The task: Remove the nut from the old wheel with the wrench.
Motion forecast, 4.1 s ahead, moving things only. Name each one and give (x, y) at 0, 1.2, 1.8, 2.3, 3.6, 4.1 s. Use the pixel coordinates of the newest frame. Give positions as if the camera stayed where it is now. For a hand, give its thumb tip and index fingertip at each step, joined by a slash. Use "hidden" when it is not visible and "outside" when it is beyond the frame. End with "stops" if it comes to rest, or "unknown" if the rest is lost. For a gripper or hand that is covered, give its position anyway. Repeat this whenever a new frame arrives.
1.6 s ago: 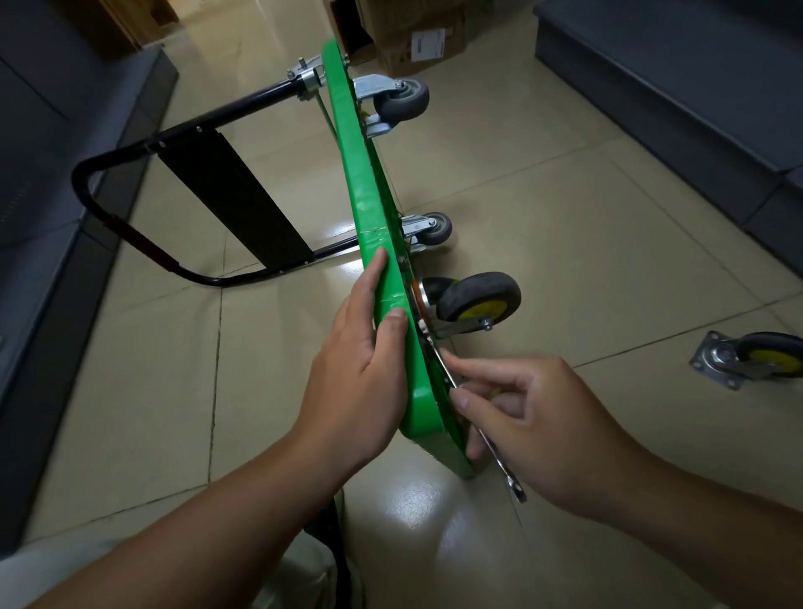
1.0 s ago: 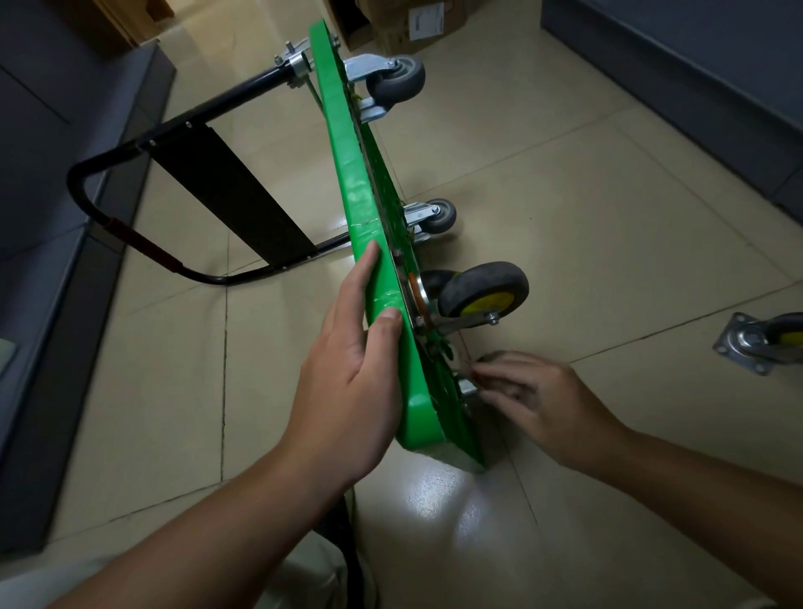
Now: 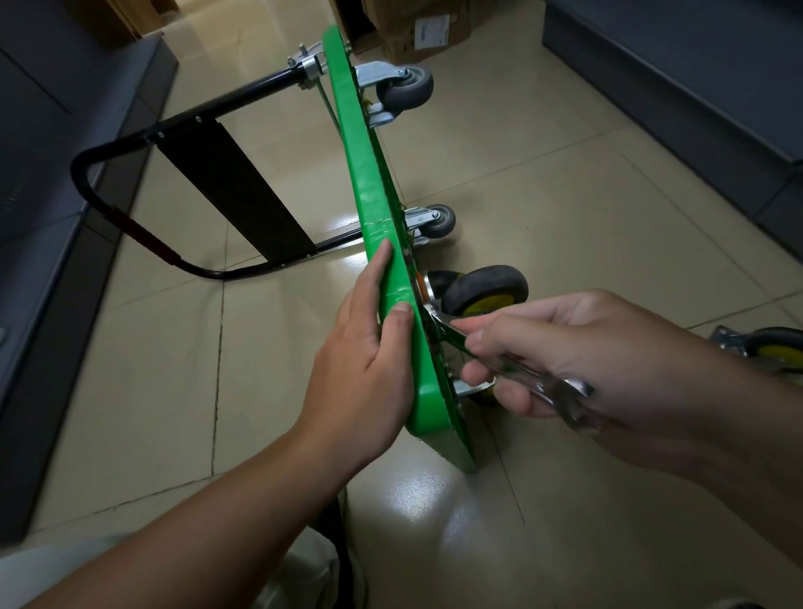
silver open-end wrench: (512, 365) (461, 365) (501, 398) (534, 406) (458, 352) (501, 319)
right hand: (468, 346)/(457, 361) (467, 379)/(460, 351) (499, 413)/(486, 386) (479, 370)/(475, 382) (460, 368)/(454, 347) (472, 305)/(475, 336)

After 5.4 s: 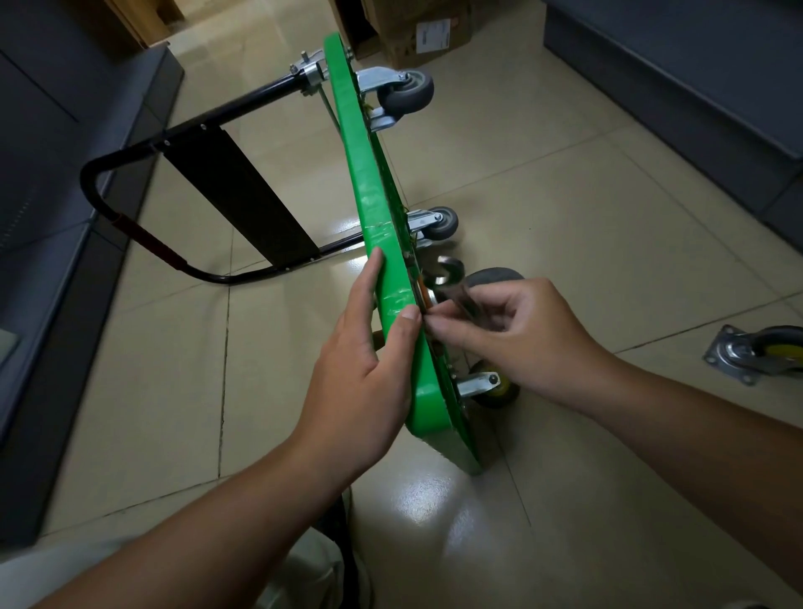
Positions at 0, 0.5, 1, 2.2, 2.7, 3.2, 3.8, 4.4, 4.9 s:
right hand: (436, 323)/(436, 317) (431, 330)/(430, 313) (429, 329)/(436, 313) (430, 306)/(440, 323) (429, 322)/(439, 326) (430, 320)/(436, 313) (430, 306)/(449, 314) (435, 300)/(440, 320) (431, 333)/(439, 319)

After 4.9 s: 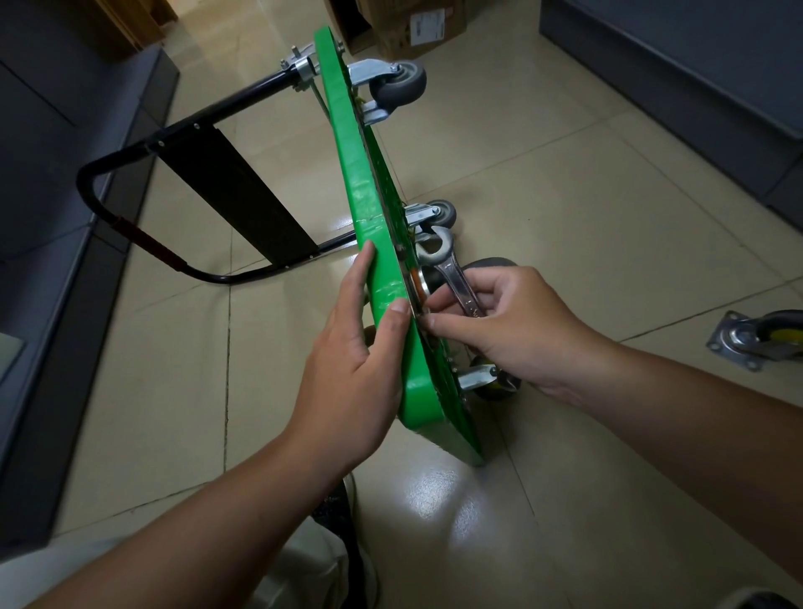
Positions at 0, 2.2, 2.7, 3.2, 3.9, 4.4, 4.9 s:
silver open-end wrench: (474, 310) hidden hidden outside outside outside outside
small steel hex nut: (423, 311) outside stops

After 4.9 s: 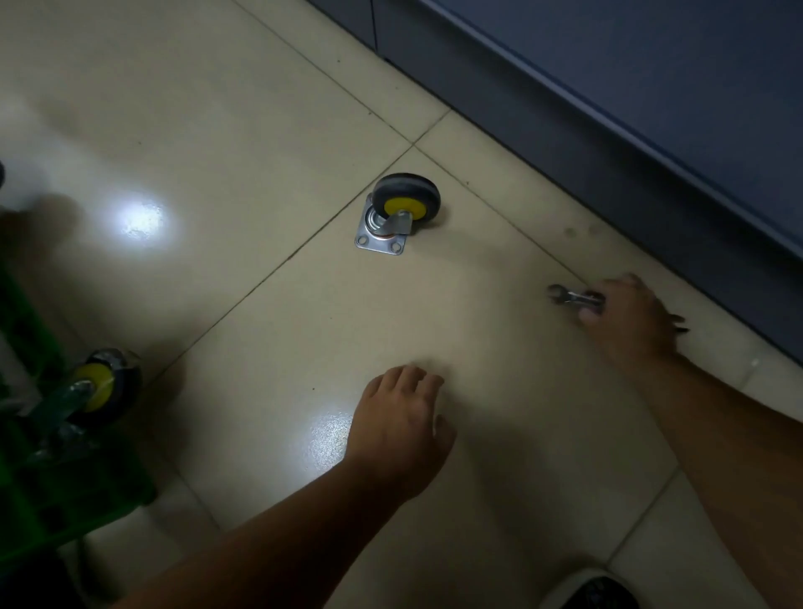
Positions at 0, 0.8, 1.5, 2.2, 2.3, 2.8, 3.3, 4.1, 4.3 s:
silver open-end wrench: (615, 309) (348, 366) (162, 448) hidden hidden outside outside outside outside
left hand: (447, 412)/(442, 372) (194, 498)/(207, 438) outside unknown
right hand: (589, 317)/(592, 308) (327, 371)/(329, 361) (181, 459)/(129, 461) unknown

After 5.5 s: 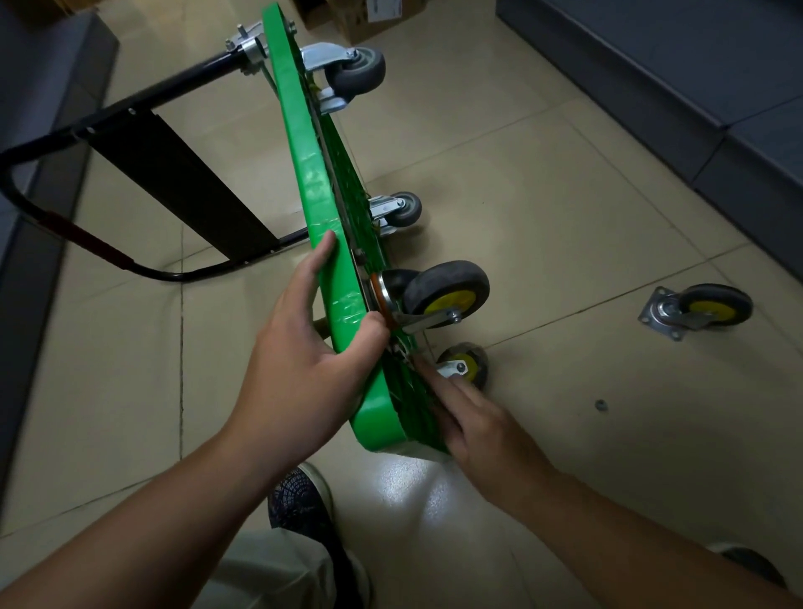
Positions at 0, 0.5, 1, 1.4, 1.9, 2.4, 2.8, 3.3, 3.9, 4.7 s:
silver open-end wrench: (424, 377) (464, 400) (458, 403) (440, 397) (422, 390) (439, 412) (441, 407) (467, 398) (423, 389) (423, 400)
left hand: (381, 320)/(338, 222) (374, 321)/(335, 228) (377, 313)/(336, 223) (375, 311)/(332, 223) (372, 311)/(330, 229) (375, 311)/(332, 227) (373, 310)/(333, 226) (373, 308)/(331, 226) (353, 326)/(372, 313) (379, 350)/(335, 271)
right hand: (433, 410)/(416, 353) (456, 396)/(441, 372) (452, 376)/(424, 351) (433, 380)/(393, 382) (405, 365)/(389, 382) (439, 416)/(410, 357) (443, 422)/(421, 381) (475, 393)/(449, 383) (423, 388)/(399, 364) (400, 372)/(400, 400)

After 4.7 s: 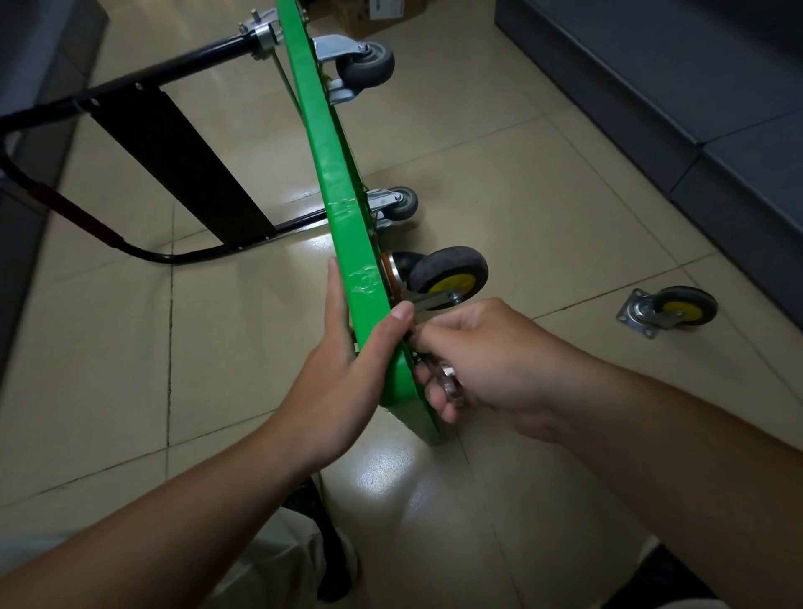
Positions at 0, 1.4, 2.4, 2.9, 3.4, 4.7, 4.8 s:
silver open-end wrench: (434, 364) (451, 370) (432, 374) (445, 395) (465, 353) (454, 332) (454, 331)
left hand: (404, 310)/(355, 246) (386, 288)/(354, 213) (390, 291)/(353, 219) stops
right hand: (412, 339)/(414, 362) (460, 371)/(432, 344) (409, 345)/(406, 365) (430, 389)/(415, 347) (457, 363)/(449, 365) (400, 318)/(402, 324) (400, 321)/(402, 321)

